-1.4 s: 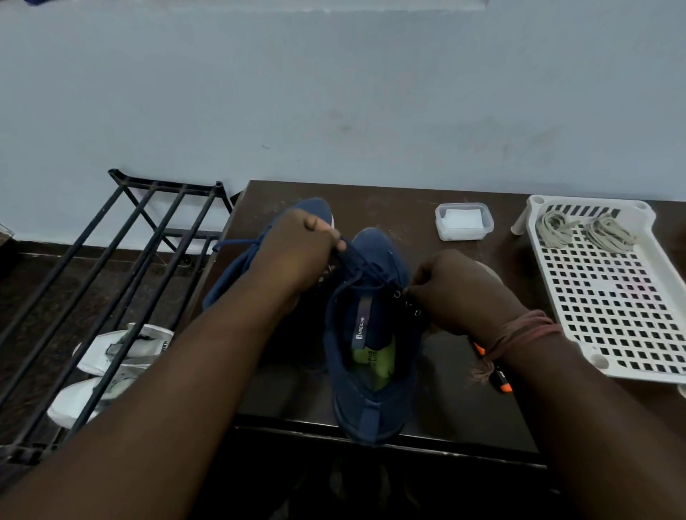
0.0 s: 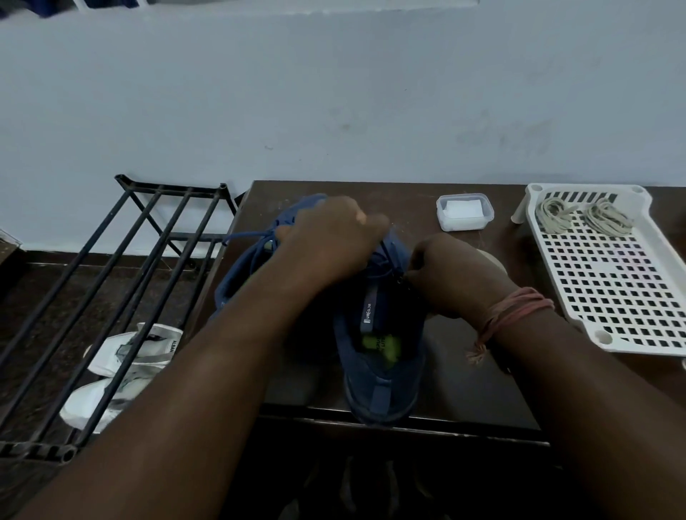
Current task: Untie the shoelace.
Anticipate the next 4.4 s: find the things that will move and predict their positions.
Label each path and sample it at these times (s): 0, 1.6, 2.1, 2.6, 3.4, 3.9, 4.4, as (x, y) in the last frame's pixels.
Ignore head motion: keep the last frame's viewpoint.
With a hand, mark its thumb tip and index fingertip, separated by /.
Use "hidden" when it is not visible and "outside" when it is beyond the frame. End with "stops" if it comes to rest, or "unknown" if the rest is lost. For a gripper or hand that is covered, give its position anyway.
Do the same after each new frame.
blue shoelace: (384, 257) (355, 248) (348, 256) (390, 267) (396, 269) (367, 241) (394, 256)
right hand: (409, 272)/(411, 275) (372, 230)/(369, 242) (361, 270)/(378, 280) (436, 164)/(448, 197) (417, 268)/(421, 282) (404, 274)/(417, 283) (399, 277)/(408, 283)

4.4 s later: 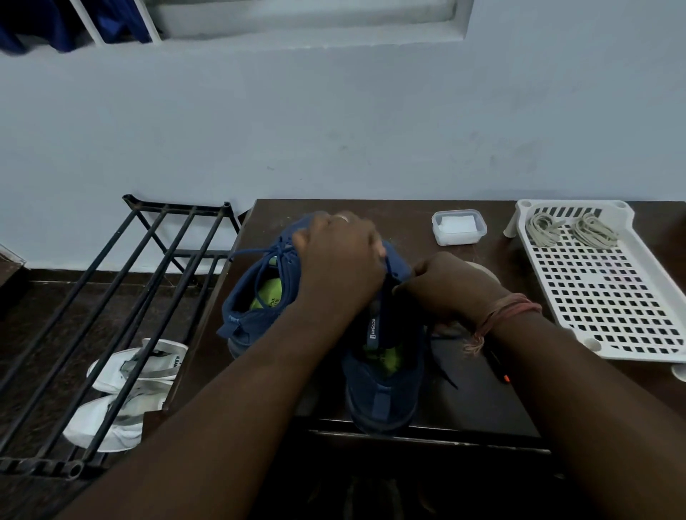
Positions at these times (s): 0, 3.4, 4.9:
blue shoelace: (392, 270) (460, 223) (416, 219)
left hand: (367, 249)/(372, 254) (339, 276)/(345, 272) (334, 283)/(336, 289)
right hand: (398, 289)/(406, 296) (491, 194)/(474, 208) (426, 193)/(421, 210)

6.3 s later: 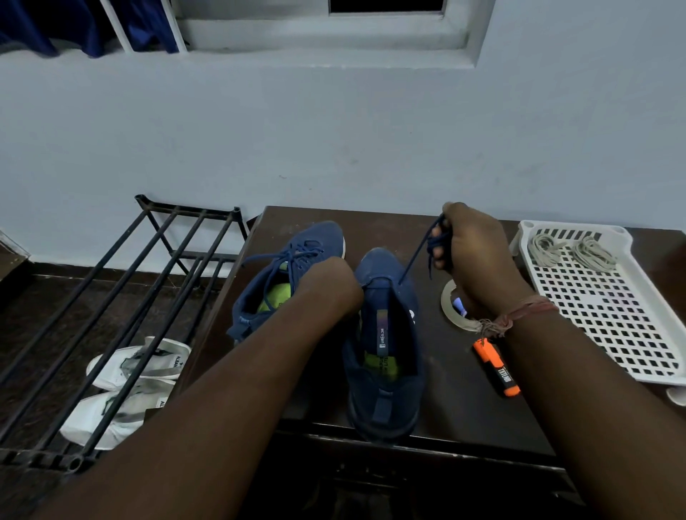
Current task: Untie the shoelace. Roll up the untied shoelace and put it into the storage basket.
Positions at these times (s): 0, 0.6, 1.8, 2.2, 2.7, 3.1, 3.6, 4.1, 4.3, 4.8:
blue shoelace: (436, 240) (459, 197) (348, 316) (383, 289) (415, 307) (365, 265) (432, 319) (429, 304) (394, 277) (391, 274)
left hand: (347, 289)/(342, 293) (349, 290)/(344, 295) (358, 305)/(386, 309) (366, 293)/(379, 299) (394, 290)/(419, 288) (370, 246)/(379, 218) (382, 280)/(407, 282) (402, 280)/(434, 281) (385, 256)/(413, 247) (371, 273)/(385, 277)
right hand: (445, 214)/(440, 231) (483, 153)/(476, 185) (408, 287)/(428, 288) (398, 280)/(382, 292) (406, 254)/(403, 276) (381, 287)/(373, 305) (414, 259)/(414, 271) (431, 249)/(421, 257) (410, 268)/(416, 289) (414, 252)/(410, 262)

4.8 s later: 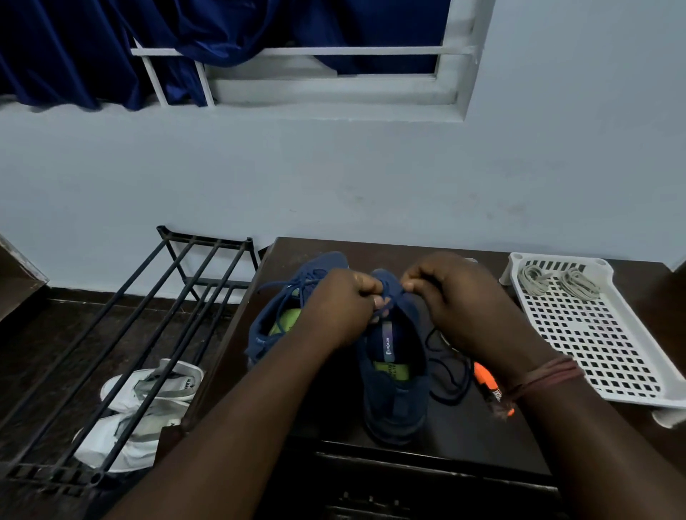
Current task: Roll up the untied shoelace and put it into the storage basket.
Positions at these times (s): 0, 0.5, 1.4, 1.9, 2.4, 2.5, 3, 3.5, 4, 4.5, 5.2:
blue shoelace: (392, 300) (405, 297) (414, 289) (369, 280) (407, 305) (405, 304) (374, 286) (397, 289) (386, 292) (388, 282) (373, 274)
left hand: (375, 299)/(387, 303) (401, 287)/(428, 284) (412, 297)/(427, 301) (364, 277)/(376, 260) (407, 286)/(430, 300) (406, 284)/(430, 290) (369, 281)/(382, 279) (394, 274)/(421, 276) (382, 280)/(398, 300) (382, 260)/(409, 260) (368, 274)/(379, 258)
right hand: (412, 281)/(408, 290) (425, 270)/(411, 276) (434, 268)/(425, 268) (383, 311)/(392, 332) (430, 273)/(417, 276) (424, 276)/(410, 280) (395, 308)/(396, 321) (419, 280)/(416, 291) (402, 295)/(396, 303) (407, 282)/(394, 291) (403, 287)/(391, 285)

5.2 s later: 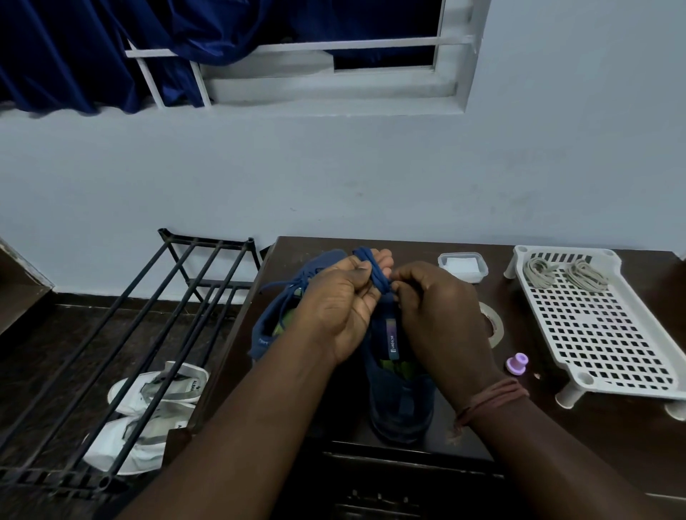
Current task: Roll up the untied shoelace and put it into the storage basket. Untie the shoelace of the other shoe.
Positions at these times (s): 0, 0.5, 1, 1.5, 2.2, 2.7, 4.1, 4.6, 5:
navy blue sneaker: (397, 368) (397, 368) (397, 368) (397, 368) (397, 368) (397, 368) (390, 354) (350, 340) (290, 336)
navy blue sneaker: (287, 306) (287, 306) (287, 306) (287, 306) (287, 306) (287, 306) (291, 313) (268, 299) (225, 212)
blue shoelace: (374, 271) (381, 271) (394, 254) (421, 268) (602, 336) (592, 358) stops
blue shoelace: (294, 283) (294, 283) (294, 283) (294, 283) (294, 283) (294, 283) hidden (293, 260) (252, 177)
left hand: (370, 271)/(381, 255) (378, 264)/(395, 264) (405, 270)/(424, 262) (395, 292)/(413, 279) unknown
right hand: (405, 284)/(393, 282) (388, 295)/(389, 285) (404, 273)/(405, 280) (436, 287)/(433, 294) (625, 351)/(648, 349) (615, 347)/(624, 352) (408, 337)/(416, 334) (379, 331)/(383, 332) (316, 319)/(326, 323)

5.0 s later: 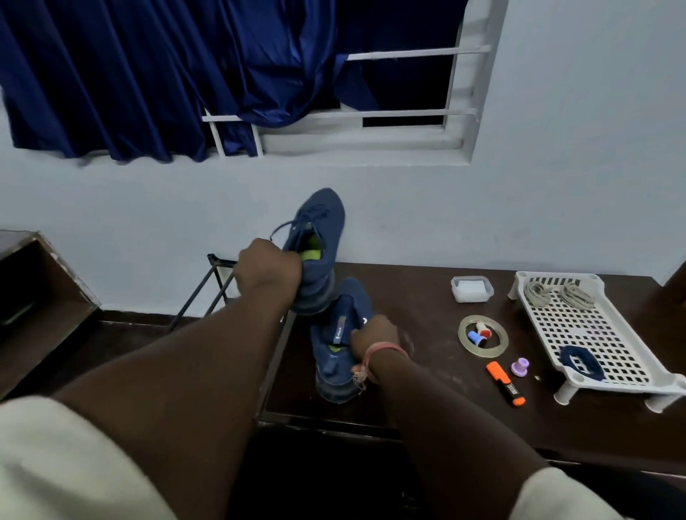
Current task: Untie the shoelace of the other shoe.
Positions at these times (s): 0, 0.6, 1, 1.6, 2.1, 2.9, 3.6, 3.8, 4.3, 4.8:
navy blue sneaker: (340, 341) (361, 317) stops
navy blue sneaker: (315, 249) (416, 340) (417, 350) (417, 351) (416, 353) (419, 353) (419, 353) (419, 353) (422, 349) (420, 347)
blue shoelace: (309, 218) (414, 310) (410, 318) (422, 273) (420, 272) (418, 325) (415, 320) (413, 320) (446, 289) (417, 315)
left hand: (285, 260)/(276, 262) (404, 337)/(395, 348) (414, 324)/(400, 320) (398, 243)/(413, 251) (395, 279)/(406, 271) (417, 326)/(417, 326) (402, 323)/(407, 327) (401, 324)/(406, 330) (424, 314)/(421, 319) (356, 266)/(366, 262)
right hand: (360, 328)/(365, 332) (433, 346)/(435, 339) (433, 351)/(439, 349) (428, 335)/(437, 329) (436, 325)/(425, 324) (437, 329)/(437, 327) (427, 314)/(425, 327) (426, 292)/(423, 316) (477, 238)/(472, 261) (476, 248)/(464, 261)

